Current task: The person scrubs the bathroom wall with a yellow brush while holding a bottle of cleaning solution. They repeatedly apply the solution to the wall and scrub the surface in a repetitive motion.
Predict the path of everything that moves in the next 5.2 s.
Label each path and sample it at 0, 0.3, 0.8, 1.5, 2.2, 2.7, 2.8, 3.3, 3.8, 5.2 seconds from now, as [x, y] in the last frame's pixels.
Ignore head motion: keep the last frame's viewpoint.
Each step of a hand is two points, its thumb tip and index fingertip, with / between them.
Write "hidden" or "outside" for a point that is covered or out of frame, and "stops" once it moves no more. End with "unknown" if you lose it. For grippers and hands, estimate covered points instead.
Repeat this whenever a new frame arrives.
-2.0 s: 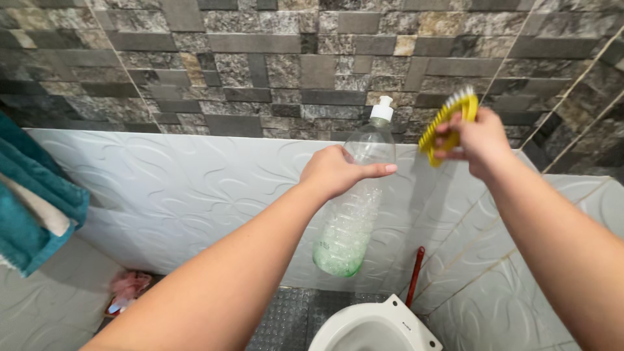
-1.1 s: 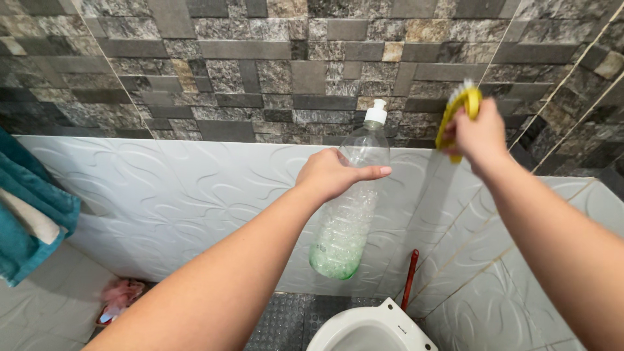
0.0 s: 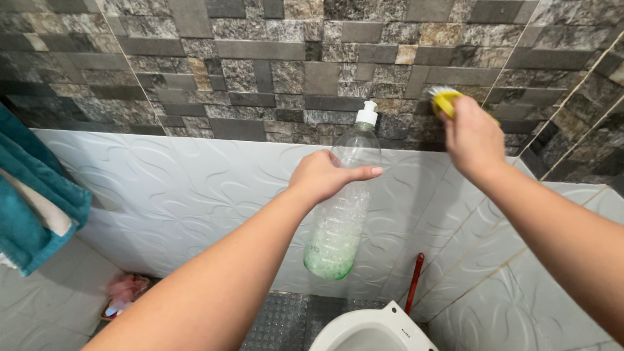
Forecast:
clear plastic bottle of green cleaning solution: [344, 199] [343, 200] [339, 200] [348, 199] [353, 199] [355, 199] [356, 200] [370, 203] [369, 203] [380, 181]
yellow scrub brush: [453, 105] [463, 112] [453, 108] [487, 69] [493, 115] [498, 119] [493, 135] [554, 76] [511, 143] [526, 107]
left hand: [377, 175]/[338, 183] [374, 177]/[336, 182] [371, 177]/[334, 181] [382, 175]/[341, 185] [388, 178]/[349, 179] [391, 177]/[351, 179] [391, 177]/[351, 179] [407, 181]/[362, 188] [406, 182]/[364, 185] [429, 159]/[383, 151]
right hand: [445, 116]/[456, 108] [454, 124]/[466, 117] [449, 118]/[461, 111] [483, 65]/[501, 61] [496, 104]/[504, 108] [503, 109]/[512, 112] [497, 125]/[505, 128] [568, 56]/[574, 60] [520, 132]/[525, 132] [534, 99]/[541, 101]

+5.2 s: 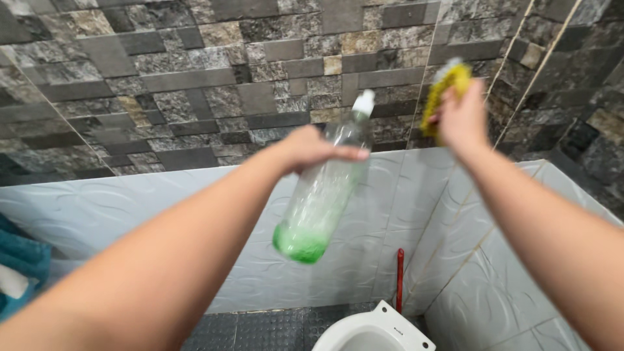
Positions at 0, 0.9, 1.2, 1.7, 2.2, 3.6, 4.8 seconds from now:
clear plastic bottle of green cleaning solution: [325, 185] [318, 203] [324, 202] [320, 206] [315, 209] [327, 210] [317, 224]
yellow scrub brush: [445, 98] [447, 131] [419, 158] [429, 137] [410, 173] [429, 185] [378, 137]
left hand: [360, 157]/[327, 157] [335, 177]/[299, 176] [341, 176]/[304, 175] [338, 181]/[304, 182] [332, 183]/[298, 184] [345, 187]/[311, 188] [337, 199]/[295, 198]
right hand: [450, 90]/[456, 90] [451, 130]/[456, 125] [416, 161]/[424, 149] [429, 142]/[439, 133] [408, 166]/[408, 167] [427, 181]/[424, 181] [378, 146]/[384, 133]

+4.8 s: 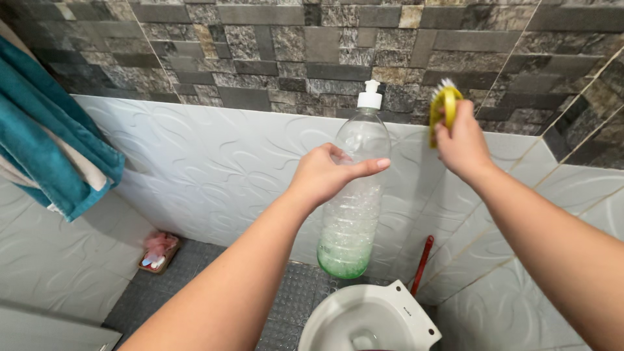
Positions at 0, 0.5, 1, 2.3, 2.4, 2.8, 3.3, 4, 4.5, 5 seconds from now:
clear plastic bottle of green cleaning solution: [355, 188] [349, 195] [329, 207] [189, 180] [196, 181] [235, 103] [192, 126] [119, 146] [108, 150] [99, 154]
yellow scrub brush: [444, 112] [462, 64] [471, 98] [301, 58] [302, 72] [313, 74] [257, 77] [226, 43] [246, 73] [180, 68]
left hand: [382, 167]/[339, 159] [376, 170]/[331, 162] [351, 178]/[311, 174] [193, 146]/[191, 143] [198, 141]/[207, 155] [226, 28]/[260, 77] [178, 67]/[214, 96] [111, 104]/[137, 128] [101, 109]/[130, 131] [91, 112]/[121, 135]
right hand: [441, 122]/[453, 108] [459, 84]/[475, 64] [465, 112]/[481, 95] [298, 56]/[310, 48] [297, 76]/[309, 67] [295, 97]/[311, 83] [246, 82]/[263, 71] [220, 41]/[232, 34] [241, 78]/[257, 71] [180, 87]/[189, 72]

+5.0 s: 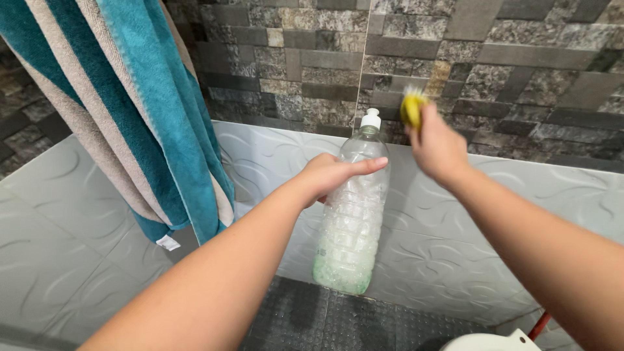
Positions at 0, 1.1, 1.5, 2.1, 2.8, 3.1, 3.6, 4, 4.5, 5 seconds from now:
clear plastic bottle of green cleaning solution: [354, 210] [314, 209] [319, 209] [344, 217] [412, 221] [465, 180] [401, 197] [372, 200] [377, 196] [378, 197]
yellow scrub brush: [414, 109] [372, 123] [358, 127] [418, 156] [496, 165] [531, 174] [435, 161] [472, 174] [447, 166] [498, 193]
left hand: [380, 164]/[360, 184] [334, 163]/[320, 184] [340, 165]/[325, 185] [373, 170]/[353, 191] [456, 165]/[440, 195] [499, 118]/[495, 155] [434, 143]/[412, 168] [397, 165]/[366, 185] [403, 168]/[361, 173] [403, 172]/[358, 173]
right hand: [410, 130]/[423, 114] [375, 148]/[377, 125] [359, 148]/[360, 129] [416, 176]/[413, 160] [493, 186]/[490, 167] [529, 193]/[526, 175] [431, 183]/[434, 161] [471, 195]/[474, 177] [448, 186]/[451, 166] [497, 212]/[503, 191]

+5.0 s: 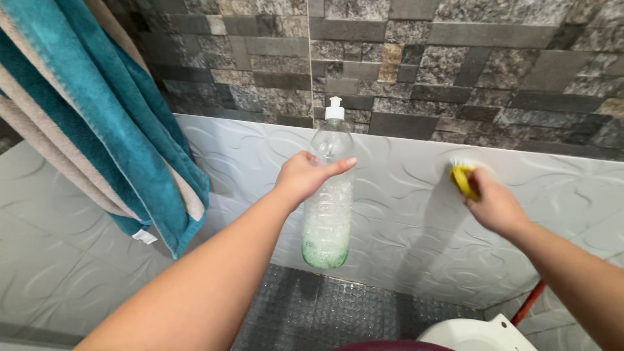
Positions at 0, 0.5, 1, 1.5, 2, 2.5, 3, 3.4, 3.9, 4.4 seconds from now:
clear plastic bottle of green cleaning solution: [330, 190] [333, 191] [325, 196] [305, 196] [303, 190] [286, 195] [268, 194] [254, 195] [238, 194] [251, 193]
yellow scrub brush: [465, 179] [411, 187] [409, 146] [388, 182] [351, 153] [334, 149] [339, 175] [285, 120] [297, 160] [310, 162]
left hand: [350, 164]/[312, 164] [352, 166]/[316, 165] [344, 170]/[311, 172] [323, 170]/[291, 174] [318, 164]/[286, 169] [300, 168]/[268, 172] [280, 168]/[252, 172] [264, 167]/[239, 175] [248, 167]/[225, 174] [262, 168]/[239, 173]
right hand: [463, 199]/[470, 177] [408, 209]/[410, 187] [405, 170]/[415, 147] [384, 207]/[388, 179] [349, 177]/[353, 151] [329, 170]/[335, 143] [338, 199]/[338, 172] [288, 145]/[288, 116] [295, 178]/[294, 151] [308, 187]/[309, 158]

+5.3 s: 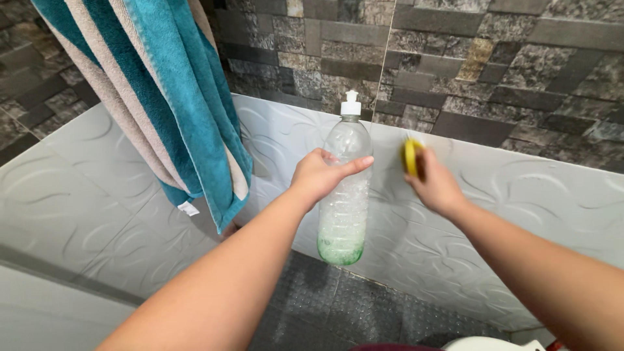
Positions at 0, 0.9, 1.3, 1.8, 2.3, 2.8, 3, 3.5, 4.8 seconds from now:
clear plastic bottle of green cleaning solution: [345, 185] [375, 192] [387, 191] [400, 195] [404, 196] [428, 201] [440, 200] [451, 198] [512, 207]
yellow scrub brush: [413, 160] [460, 186] [433, 145] [523, 196] [475, 157] [564, 184] [513, 165] [620, 215] [597, 218]
left hand: [367, 164]/[331, 164] [401, 172]/[361, 167] [415, 172]/[372, 165] [432, 178]/[388, 169] [436, 179]/[391, 169] [466, 187]/[418, 174] [478, 186]/[428, 173] [489, 185]/[439, 172] [557, 199]/[496, 181]
right hand: [406, 177]/[418, 157] [457, 207]/[465, 187] [432, 169]/[440, 149] [524, 220]/[528, 201] [478, 184]/[483, 162] [553, 200]/[573, 182] [512, 185]/[523, 168] [618, 217]/outside [597, 221]/[612, 212]

